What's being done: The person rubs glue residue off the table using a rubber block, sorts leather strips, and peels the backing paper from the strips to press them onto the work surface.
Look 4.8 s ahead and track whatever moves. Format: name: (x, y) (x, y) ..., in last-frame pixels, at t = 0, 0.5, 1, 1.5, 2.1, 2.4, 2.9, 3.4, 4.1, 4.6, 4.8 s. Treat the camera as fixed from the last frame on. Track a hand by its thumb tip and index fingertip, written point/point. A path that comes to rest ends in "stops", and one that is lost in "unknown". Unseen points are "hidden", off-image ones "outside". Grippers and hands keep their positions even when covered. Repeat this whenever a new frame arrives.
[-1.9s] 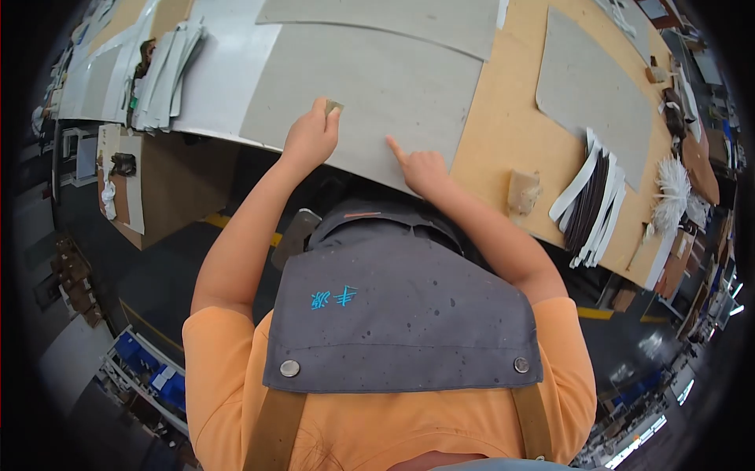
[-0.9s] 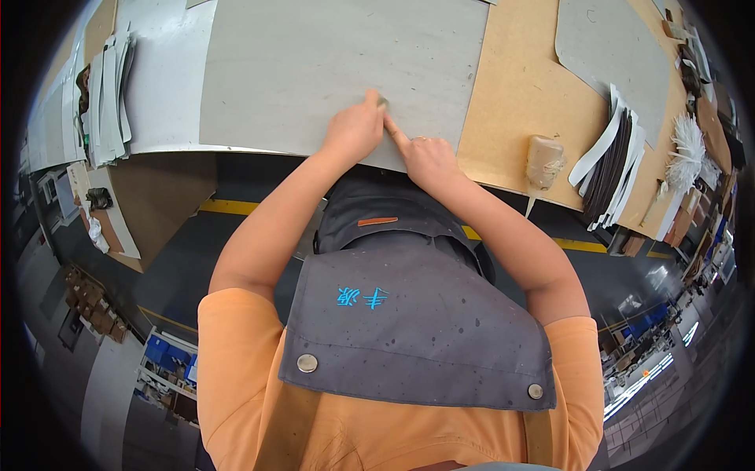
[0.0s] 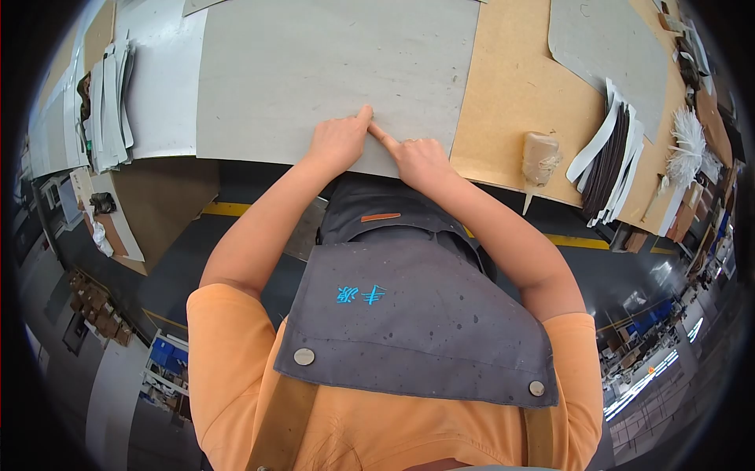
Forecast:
small tan rubber block: (356, 118) (358, 114) (308, 128) (358, 95) (324, 166) (502, 91) (472, 103) (378, 209) (362, 244) (386, 287) (361, 292)
left hand: (364, 125)/(360, 119) (354, 123)/(349, 118) (302, 119)/(322, 103) (358, 100)/(338, 81) (277, 164)/(315, 94) (167, 212)/(309, 81) (273, 227)/(309, 145) (333, 204)/(318, 178) (320, 282)/(286, 260) (307, 287)/(280, 273) (300, 332)/(266, 329)
right hand: (408, 160)/(372, 120) (407, 154)/(370, 118) (528, 83)/(475, 49) (501, 233)/(411, 115) (467, 135)/(448, 141) (513, 98)/(463, 71) (480, 128)/(464, 87) (385, 213)/(401, 221) (352, 261)/(366, 262) (362, 292)/(385, 300) (343, 295)/(353, 297)

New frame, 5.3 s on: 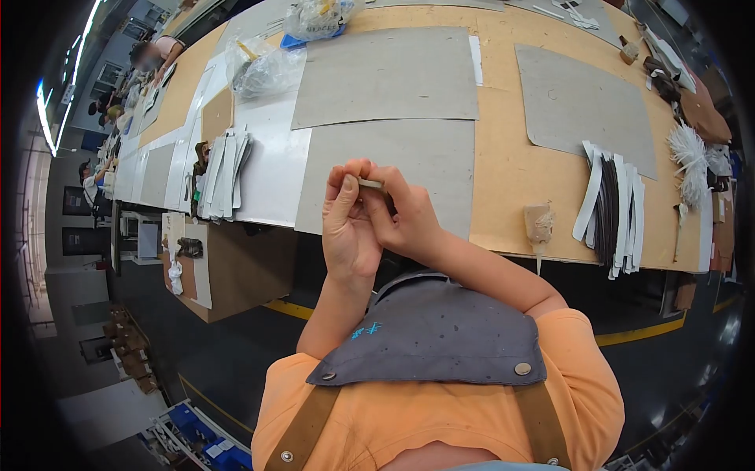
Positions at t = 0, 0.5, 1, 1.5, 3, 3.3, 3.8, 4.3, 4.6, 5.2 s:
small tan rubber block: (370, 184) (379, 166) (385, 165) (391, 160) (402, 162) (409, 155) (425, 158) (399, 293) hidden hidden
left hand: (344, 181)/(339, 168) (359, 182)/(343, 180) (362, 183)/(348, 183) (360, 178)/(348, 175) (335, 184)/(332, 156) (322, 181)/(355, 170) (396, 228)/(402, 195) (402, 288)/(410, 284) (412, 292)/(411, 288) (400, 176)/(403, 139)
right hand: (365, 192)/(368, 180) (377, 174)/(381, 162) (384, 174)/(387, 166) (388, 168)/(390, 158) (398, 171)/(402, 162) (407, 165)/(407, 153) (426, 170)/(423, 154) (446, 234)/(447, 212) (470, 246)/(471, 223) (447, 220)/(450, 197)

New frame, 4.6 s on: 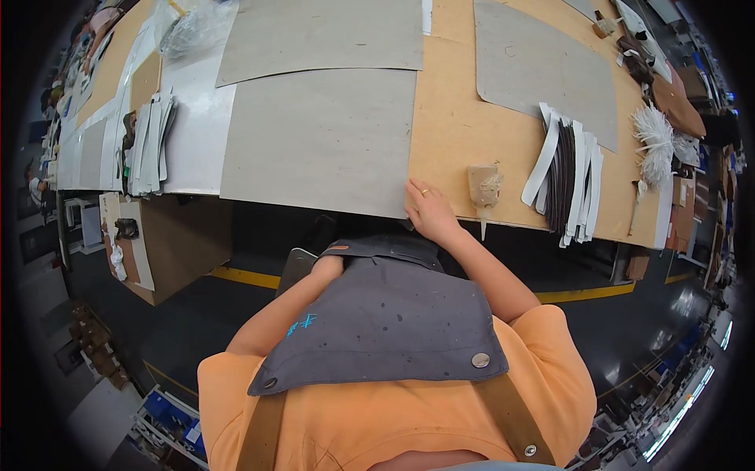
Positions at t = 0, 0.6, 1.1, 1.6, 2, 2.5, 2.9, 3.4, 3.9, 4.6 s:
glue squeeze bottle: (484, 186) (484, 186) (484, 186) (484, 186) (487, 173) (615, 226) (619, 213) stops
large stack of white and brown leather strips: (564, 173) (564, 173) (564, 173) (564, 173) (564, 173) (564, 173) (570, 177) (561, 170) (527, 171) (539, 172)
white and brown leather strip: hidden hidden hidden hidden hidden (550, 159) (562, 158) (559, 160) (507, 165) (444, 138)
left hand: (347, 257)/(346, 252) (324, 134)/(327, 92) (301, 106)/(320, 74) (318, 121)/(339, 96) (360, 181)/(370, 162) (487, 181)/(484, 164) (571, 165)/(550, 161) (566, 168)/(554, 166) (518, 175)/(506, 167) (450, 136)/(448, 134)
right hand: (407, 209)/(407, 184) (381, 180)/(384, 154) (315, 65)/(324, 45) (321, 58)/(323, 65) (477, 145)/(504, 138) (610, 216)/(619, 201) (606, 202)/(614, 193) (587, 178)/(587, 176) (570, 173)/(583, 163) (527, 156)/(531, 149)

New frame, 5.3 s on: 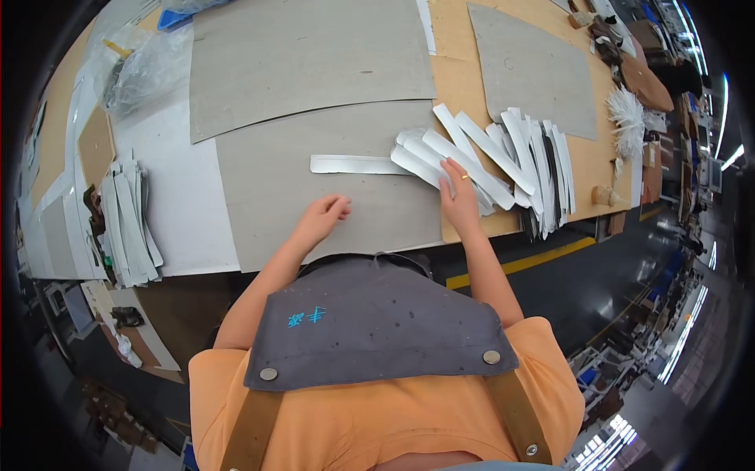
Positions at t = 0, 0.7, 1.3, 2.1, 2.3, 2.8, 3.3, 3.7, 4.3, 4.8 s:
large gray mat: (313, 57) (313, 57) (322, 58) (335, 61) (334, 60) (313, 50) (313, 50) (313, 50) (322, 55) (334, 71)
small bunch of white leather strips: (442, 165) (402, 152) (380, 158) stops
white and brown leather strip: hidden (409, 131) (428, 105) (378, 60) (336, 58) (267, 53) (271, 35) outside (330, 18) (332, 19)
left hand: (345, 202)/(349, 204) (323, 148)/(323, 128) unknown
right hand: (445, 182)/(446, 165) (399, 129)/(403, 124) (418, 101)/(420, 87) (381, 61)/(382, 60) (335, 58)/(337, 59) (287, 46)/(293, 47) (305, 27)/(306, 27) outside (348, 20)/(345, 10) (348, 22)/(348, 12)

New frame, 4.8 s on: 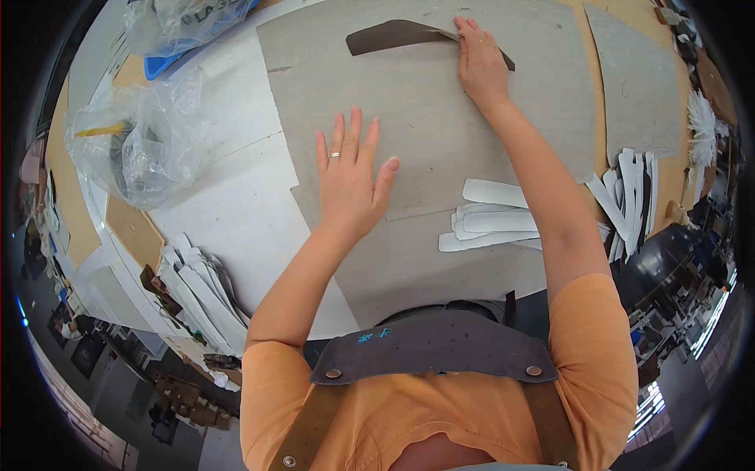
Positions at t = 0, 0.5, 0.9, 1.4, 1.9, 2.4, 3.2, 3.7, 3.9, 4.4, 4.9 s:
large gray mat: (431, 100) (431, 100) (431, 100) (438, 115) (446, 131) (434, 132) stops
white and brown leather strip: (434, 33) (562, 37) (468, 184) (542, 156) (545, 163) (427, 226) (345, 49) (340, 49) (339, 47) (346, 46) (345, 44)
white and brown leather strip: (507, 194) (507, 194) (507, 194) (507, 194) (507, 194) (507, 194) (507, 194) (507, 194) (507, 194) (507, 194) (517, 215)
left hand: (404, 176)/(386, 128) (419, 173)/(417, 141) (438, 196)/(426, 141) unknown
right hand: (462, 41)/(459, 24) (580, 39)/(578, 41) (495, 187)/(500, 183) (561, 177)/(563, 176) (565, 190)/(566, 186) (462, 220)/(463, 211) (421, 25)/(428, 21) (417, 26)/(425, 18) (418, 26)/(427, 18) (435, 50)/(432, 33) (536, 222)/(537, 206)

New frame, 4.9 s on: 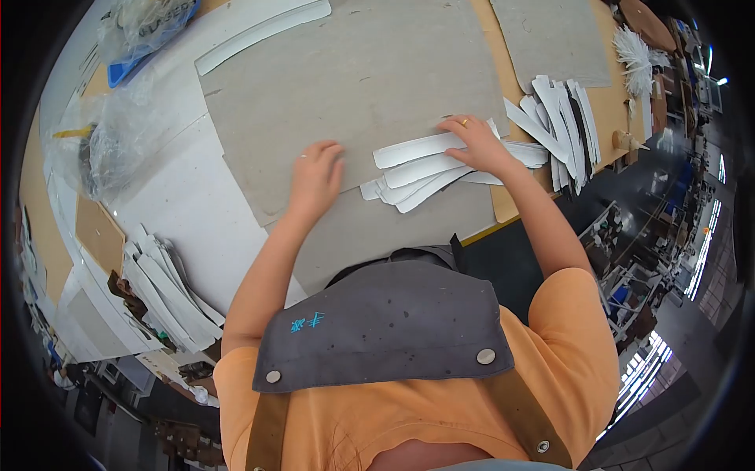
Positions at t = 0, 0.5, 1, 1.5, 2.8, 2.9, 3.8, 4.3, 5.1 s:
white and brown leather strip: (431, 145) (354, 145) (262, 53) (347, 84) (262, 41) stops
white and brown leather strip: (434, 166) (371, 170) (321, 92) (344, 73) (335, 89) stops
left hand: (338, 163)/(338, 148) (319, 166)/(326, 155) (205, 80)/(208, 75) (308, 101)/(313, 98) (201, 71)/(192, 69) (202, 72)/(192, 69) (200, 72)/(188, 70) (200, 72)/(189, 72) (208, 78)/(202, 73)
right hand: (450, 145)/(445, 129) (388, 132)/(384, 126) (324, 22)/(322, 18) (384, 43)/(382, 41) (329, 11)/(336, 4) (328, 10)/(337, 3) (325, 12)/(335, 2) (324, 13)/(334, 4) (330, 22)/(325, 14)

